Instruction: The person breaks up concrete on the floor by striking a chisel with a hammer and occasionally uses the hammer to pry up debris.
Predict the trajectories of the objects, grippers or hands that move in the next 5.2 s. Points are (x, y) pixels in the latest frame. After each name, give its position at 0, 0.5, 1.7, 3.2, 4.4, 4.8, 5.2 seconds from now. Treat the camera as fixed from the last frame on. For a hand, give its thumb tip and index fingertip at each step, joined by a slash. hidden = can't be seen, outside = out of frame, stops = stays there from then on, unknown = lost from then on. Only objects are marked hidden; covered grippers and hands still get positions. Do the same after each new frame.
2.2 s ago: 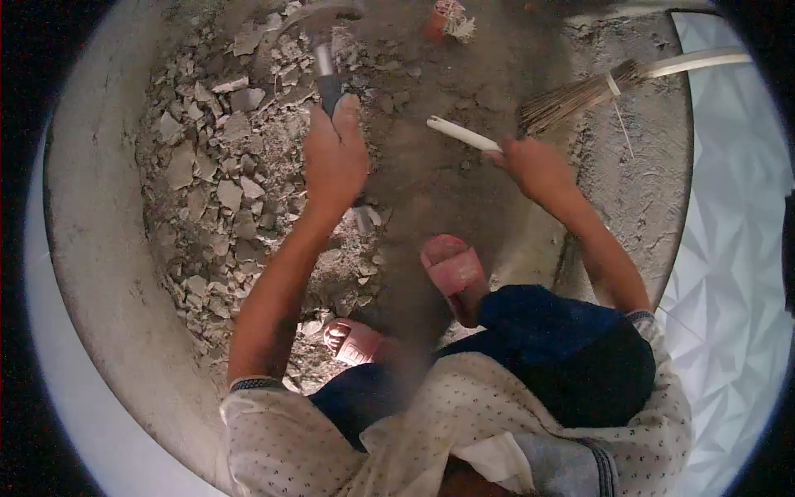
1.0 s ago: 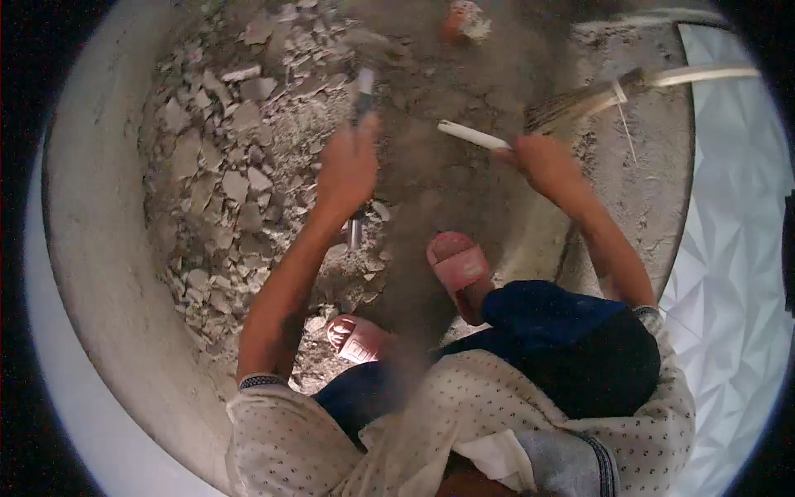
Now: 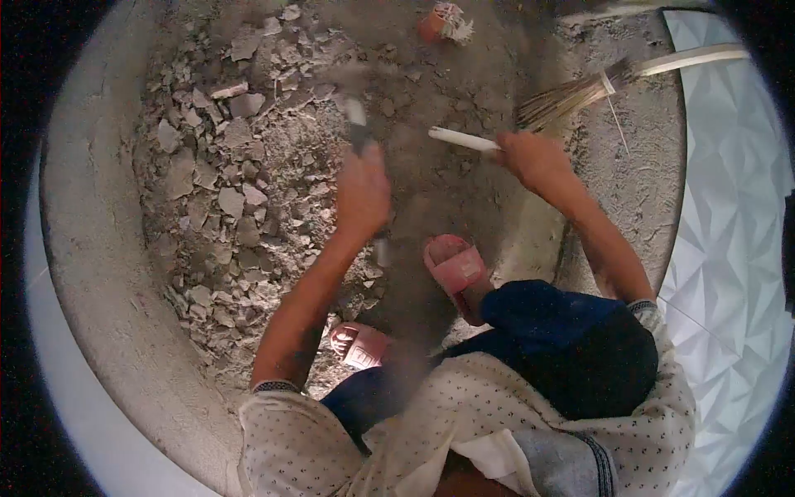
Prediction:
claw hammer with black grip: (361, 147) (383, 174) (342, 161) (347, 168) (363, 158) (373, 176) (345, 196)
white tube-shaped chisel: (478, 144) (481, 145) (482, 150) (484, 147) (460, 144) (466, 148) (534, 116)
left hand: (387, 158)/(375, 159) (390, 164)/(376, 174) (349, 174)/(335, 178) (356, 165)/(345, 173) (374, 160)/(356, 165) (383, 176)/(362, 178) (358, 192)/(348, 214)
right hand: (491, 157)/(511, 152) (492, 154)/(512, 149) (495, 167)/(509, 173) (499, 169)/(516, 174) (471, 155)/(494, 155) (478, 161)/(498, 158) (537, 137)/(533, 144)

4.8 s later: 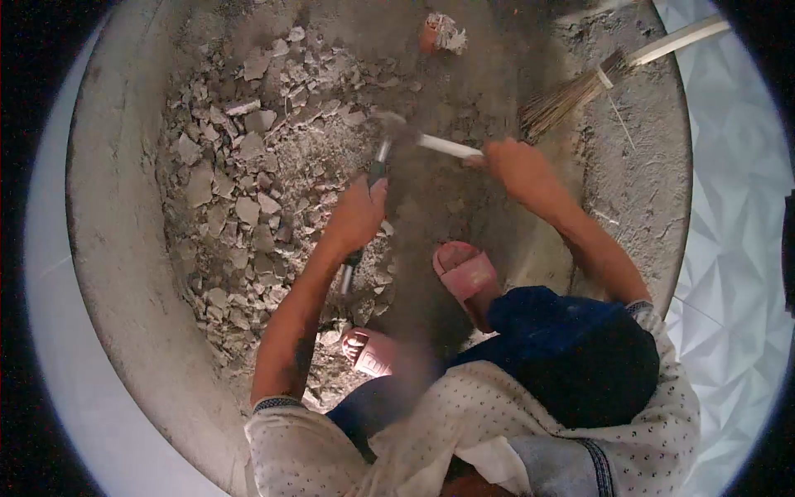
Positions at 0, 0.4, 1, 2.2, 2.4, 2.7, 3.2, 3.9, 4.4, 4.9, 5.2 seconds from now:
claw hammer with black grip: (374, 181) (350, 203) (352, 197) (367, 135) (392, 124) (436, 183) (424, 192) (395, 160) (379, 156) (375, 142) (410, 165)
white tube-shaped chisel: (463, 152) (531, 116) (513, 157) (513, 146) (509, 166) (503, 166) (502, 154) (499, 153) stops
left hand: (382, 180)/(365, 184) (362, 198)/(355, 220) (361, 198)/(355, 218) (387, 133)/(376, 154) (410, 119)/(395, 134) (442, 185)/(424, 189) (432, 188)/(412, 202) (411, 155)/(401, 163) (401, 158)/(392, 172) (396, 145)/(399, 164) (417, 164)/(409, 179)
right hand: (474, 163)/(496, 160) (535, 137)/(533, 145) (511, 178)/(513, 186) (518, 164)/(530, 170) (516, 184)/(528, 189) (518, 182)/(525, 174) (510, 168)/(526, 161) (517, 167)/(527, 166) (509, 159)/(536, 162) stops

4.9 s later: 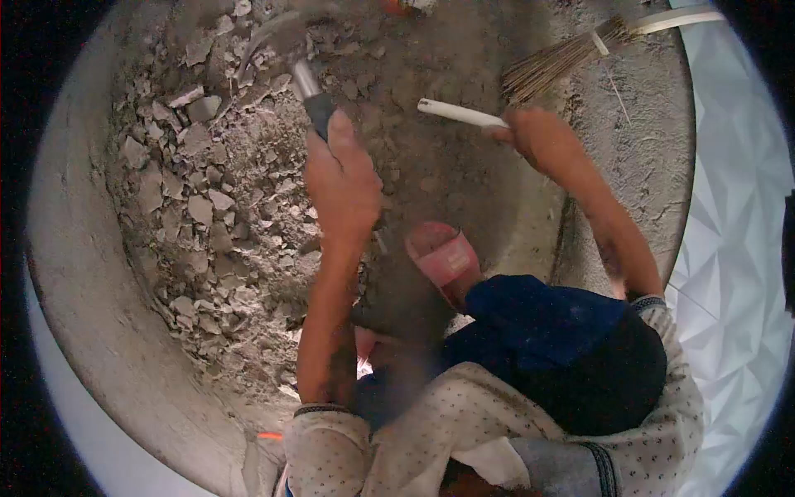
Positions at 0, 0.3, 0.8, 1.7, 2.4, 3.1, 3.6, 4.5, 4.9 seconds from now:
claw hammer with black grip: (324, 122) (370, 145) (352, 130) (314, 145) (337, 146) (365, 183) (342, 121) (266, 191) (349, 102)
white tube-shaped chisel: (478, 118) (480, 117) (487, 123) (466, 102) (460, 103) (462, 98) (456, 87) (457, 82) (441, 83)
left hand: (349, 124)/(356, 144) (377, 143)/(370, 161) (382, 143)/(380, 150) (331, 133)/(331, 152) (362, 149)/(346, 157) (373, 190)/(352, 161) (362, 134)/(334, 115) (287, 180)/(280, 194) (368, 109)/(338, 99)
right hand: (495, 134)/(515, 126) (495, 130)/(518, 128) (500, 136)/(523, 132) (480, 121)/(480, 132) (471, 117)/(480, 102) (475, 110)/(487, 99) (466, 103)/(478, 91) (463, 94)/(458, 111) (444, 94)/(433, 119)

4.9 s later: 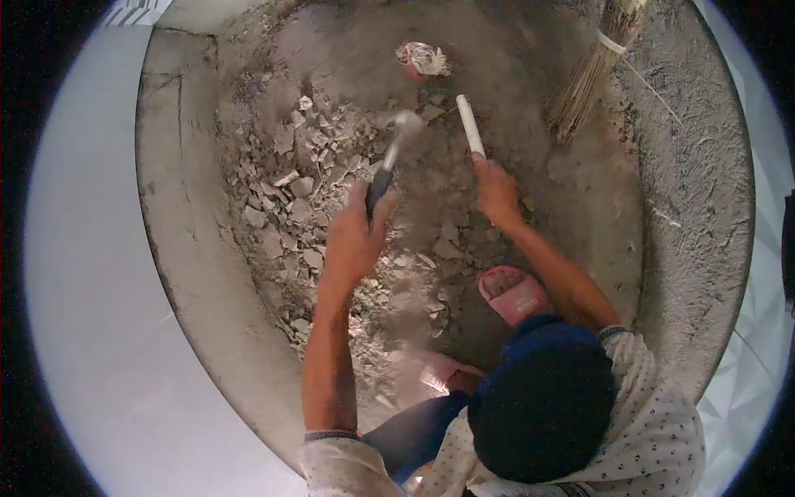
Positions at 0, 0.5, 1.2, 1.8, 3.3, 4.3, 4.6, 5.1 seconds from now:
claw hammer with black grip: (376, 196) (399, 129) (458, 79) (432, 87) (346, 189) (359, 251) (341, 216) (361, 172)
white tube-shaped chisel: (475, 142) (478, 141) (472, 144) (480, 150) (490, 119) (421, 126) (428, 131) (420, 120)
left hand: (389, 201)/(371, 194) (425, 127)/(424, 105) (445, 89)/(451, 79) (419, 107)/(417, 89) (355, 185)/(362, 203) (365, 249)/(370, 259) (348, 212)/(354, 223) (367, 170)/(360, 176)
right hand: (476, 154)/(479, 175) (477, 156)/(479, 167) (471, 157)/(473, 170) (481, 161)/(474, 180) (485, 138)/(486, 153) (427, 142)/(447, 140) (430, 149)/(450, 143) (419, 135)/(445, 133)

